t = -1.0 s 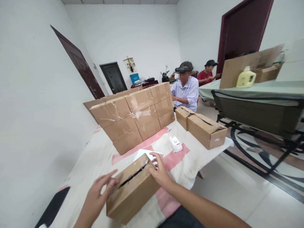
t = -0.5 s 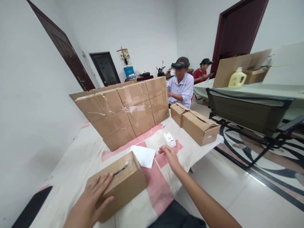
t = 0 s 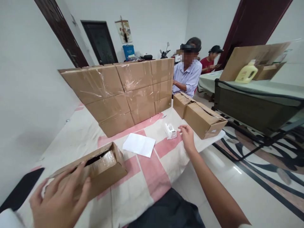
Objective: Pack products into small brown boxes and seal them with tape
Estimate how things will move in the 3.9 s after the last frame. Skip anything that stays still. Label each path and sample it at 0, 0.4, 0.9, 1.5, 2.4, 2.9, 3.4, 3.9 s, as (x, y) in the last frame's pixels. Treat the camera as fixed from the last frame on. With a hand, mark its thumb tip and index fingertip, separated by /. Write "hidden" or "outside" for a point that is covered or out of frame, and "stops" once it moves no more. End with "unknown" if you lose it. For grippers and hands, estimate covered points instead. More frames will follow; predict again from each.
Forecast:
small brown box with dark contents: (90, 174) (98, 165) hidden hidden hidden hidden hidden hidden
strip of clear tape: hidden hidden hidden (174, 133) (173, 131) (172, 131) (171, 139) (171, 136)
left hand: (90, 181)/(89, 164) (176, 139)/(176, 126) (173, 133)/(169, 121) (172, 133)/(168, 121) (168, 130)/(170, 123) (169, 125)/(170, 122) (168, 125)/(170, 122) (171, 129)/(170, 122)
right hand: (180, 128)/(179, 128) (175, 124)/(175, 125) (169, 121)/(172, 121) (173, 133)/(176, 136) (172, 130)/(173, 135) (171, 130)/(172, 135) (171, 139)/(171, 142) (171, 135)/(170, 140)

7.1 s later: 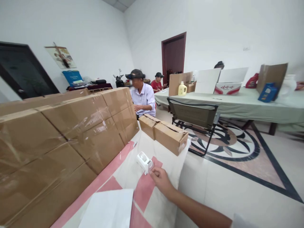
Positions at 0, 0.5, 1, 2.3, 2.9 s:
strip of clear tape: (151, 170) (125, 205) (96, 210) (96, 224) (105, 225)
right hand: (149, 172)/(151, 177) (115, 202)/(121, 206) (83, 213)/(93, 208) outside/(100, 190) (120, 222)/(128, 191)

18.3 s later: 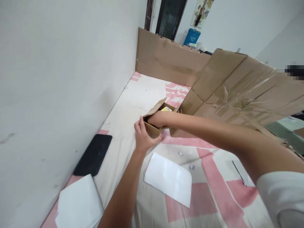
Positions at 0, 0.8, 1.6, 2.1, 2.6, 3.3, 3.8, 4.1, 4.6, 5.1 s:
white tape dispenser: (243, 173) (243, 173) (243, 173) (243, 173) (243, 173) (243, 173) (243, 173) (249, 177) (243, 174) (244, 175)
small brown cardboard box: (159, 120) (156, 119) (161, 120) (160, 118) (157, 120) (146, 136) (125, 131) stops
yellow product carton: (166, 110) (164, 115) (160, 113) (159, 115) (158, 117) hidden hidden hidden hidden hidden
left hand: (160, 134)/(141, 116) (159, 135)/(139, 115) (160, 135)/(142, 116) (158, 134)/(140, 115) (158, 136)/(149, 122) (152, 127)/(148, 136) (223, 179)/(229, 173) (256, 194)/(255, 165) (250, 188)/(253, 162) (251, 188)/(254, 162)
right hand: (156, 129)/(151, 130) (158, 113)/(155, 115) (166, 115)/(163, 103) unknown

